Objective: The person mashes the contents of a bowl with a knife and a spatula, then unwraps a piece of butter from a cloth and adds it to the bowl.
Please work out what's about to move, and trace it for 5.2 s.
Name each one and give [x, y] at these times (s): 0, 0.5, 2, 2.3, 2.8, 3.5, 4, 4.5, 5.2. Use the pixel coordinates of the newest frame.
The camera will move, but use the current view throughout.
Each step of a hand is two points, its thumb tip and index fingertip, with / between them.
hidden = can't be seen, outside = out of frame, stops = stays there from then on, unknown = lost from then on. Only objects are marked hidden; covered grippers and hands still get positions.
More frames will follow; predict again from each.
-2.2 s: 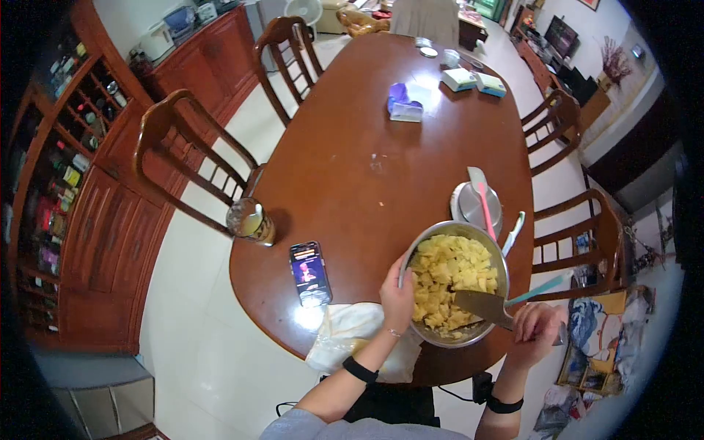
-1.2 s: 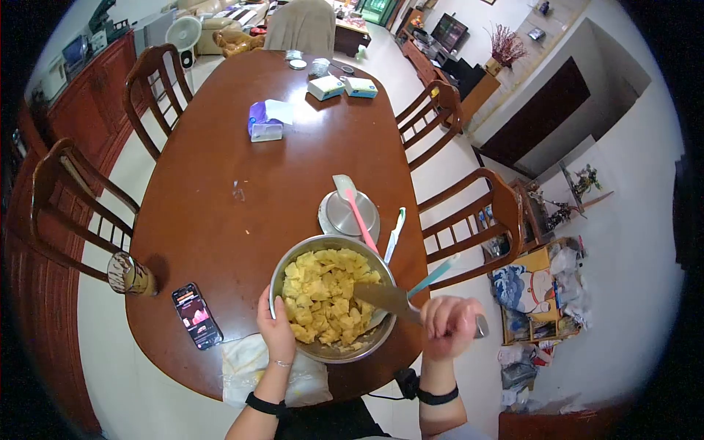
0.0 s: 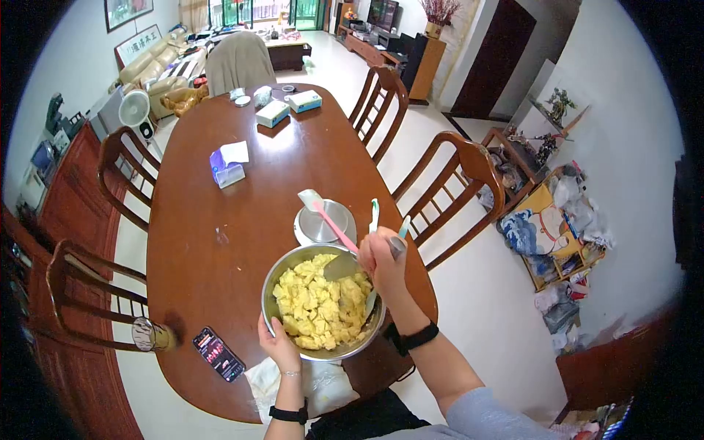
steel bowl of yellow chunks: [323, 301] [322, 302] [315, 310] [320, 309] [320, 310] stops
steel kitchen knife: [357, 261] [344, 253] [320, 305] [328, 289] [327, 257] [340, 266] [331, 287] [333, 246] [318, 256]
right hand: [372, 233]/[373, 253] [342, 224]/[340, 235] [317, 282]/[329, 298] [344, 263]/[364, 276] [338, 200]/[344, 215] [341, 205]/[348, 226] [328, 239]/[335, 257] [337, 179]/[343, 203] [291, 202]/[302, 217]

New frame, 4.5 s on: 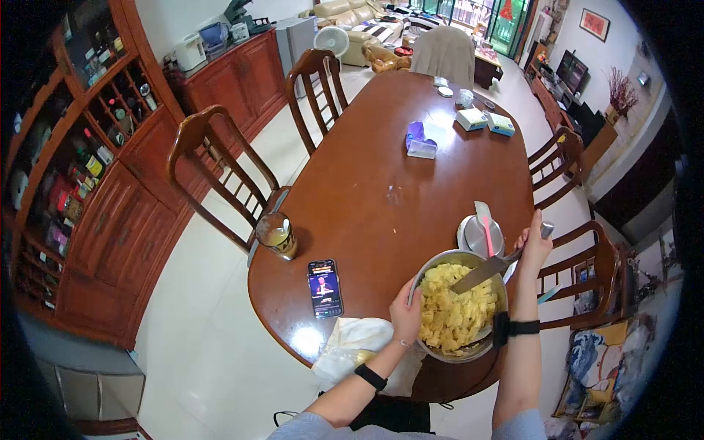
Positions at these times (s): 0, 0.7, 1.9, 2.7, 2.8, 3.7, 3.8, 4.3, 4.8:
steel kitchen knife: [499, 262] [476, 262] [482, 263] [482, 263] [482, 263] [482, 263] [480, 260] [504, 298] [504, 256]
blue silicone spatula: [528, 307] [528, 307] [511, 344] [494, 339] [491, 342] [506, 323] stops
right hand: [539, 212]/[533, 233] [490, 207]/[490, 224] [520, 344]/[528, 344] [506, 341]/[507, 342] [503, 343]/[503, 343] [508, 246]/[522, 233] [504, 235]/[513, 229] [548, 272]/[544, 285] [547, 224]/[539, 240]

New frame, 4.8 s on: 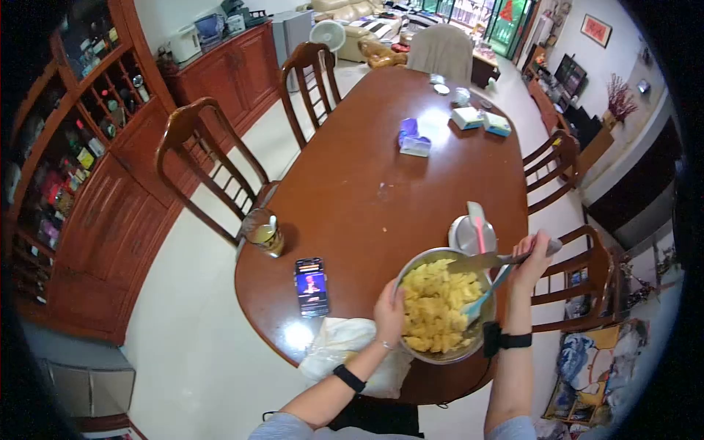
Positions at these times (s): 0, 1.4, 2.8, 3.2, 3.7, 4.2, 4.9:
steel kitchen knife: [497, 260] [461, 342] [439, 351] [448, 356] [436, 354] [441, 351] [463, 355]
right hand: [542, 228]/[534, 245] [497, 356]/[485, 352] [465, 369]/[454, 355] [465, 386]/[465, 363] [451, 372]/[443, 359] [458, 378]/[451, 363] [491, 381]/[487, 355]

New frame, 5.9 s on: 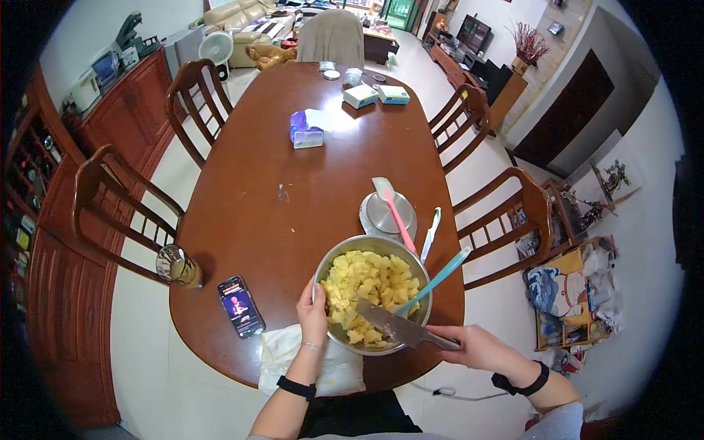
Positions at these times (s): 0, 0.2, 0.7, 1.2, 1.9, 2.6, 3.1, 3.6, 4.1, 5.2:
steel bowl of yellow chunks: [372, 295] [373, 295] [375, 294] [375, 293] [371, 297] [372, 295] [376, 287] [375, 269] stops
steel kitchen knife: [411, 331] [397, 332] [384, 319] [398, 330] [393, 327] [392, 321] [397, 321] [397, 304] [405, 304] [405, 304]
piece of butter in clear plastic wrap: hidden hidden hidden hidden hidden hidden hidden [304, 367] [304, 367] [305, 350]
left hand: [319, 285]/[320, 275] [321, 285]/[321, 275] [320, 285]/[321, 274] [320, 285]/[320, 275] [320, 281]/[322, 272] [321, 283]/[322, 275] [320, 280]/[321, 271] [303, 273]/[311, 267] [278, 353]/[275, 342] [307, 357]/[303, 342]
right hand: [437, 356]/[427, 331] [440, 355]/[419, 329] [416, 325]/[393, 310] [426, 340]/[408, 325] [423, 351]/[414, 325] [407, 334]/[394, 316] [429, 343]/[412, 319] [425, 319]/[408, 298] [340, 371]/[333, 362] [342, 378]/[339, 370]

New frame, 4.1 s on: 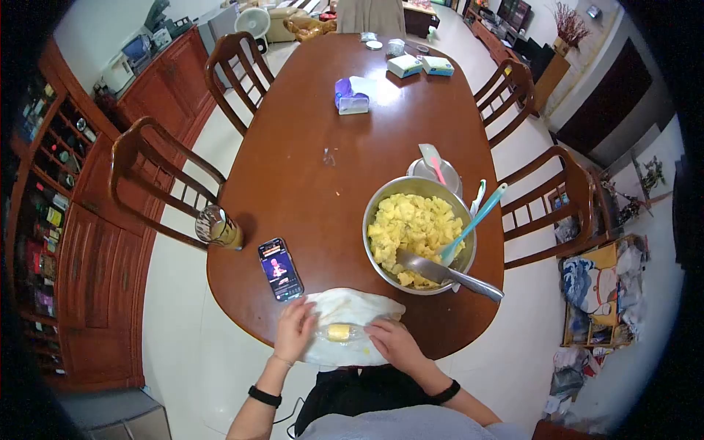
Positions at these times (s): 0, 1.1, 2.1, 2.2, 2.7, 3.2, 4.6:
piece of butter in clear plastic wrap: [339, 331] [342, 315] [343, 322] [343, 320] [336, 322] [344, 332] [367, 316]
left hand: [314, 317]/[312, 306] [344, 323]/[341, 307] [344, 334]/[342, 312] [344, 334]/[342, 310] [346, 332]/[341, 313] [345, 340]/[351, 321] [326, 328]/[324, 314]
right hand: [375, 340]/[369, 330] [376, 348]/[374, 339] [406, 316]/[393, 315] [409, 307]/[400, 302] [384, 327]/[383, 298] [362, 327]/[376, 293] [380, 329]/[391, 308]

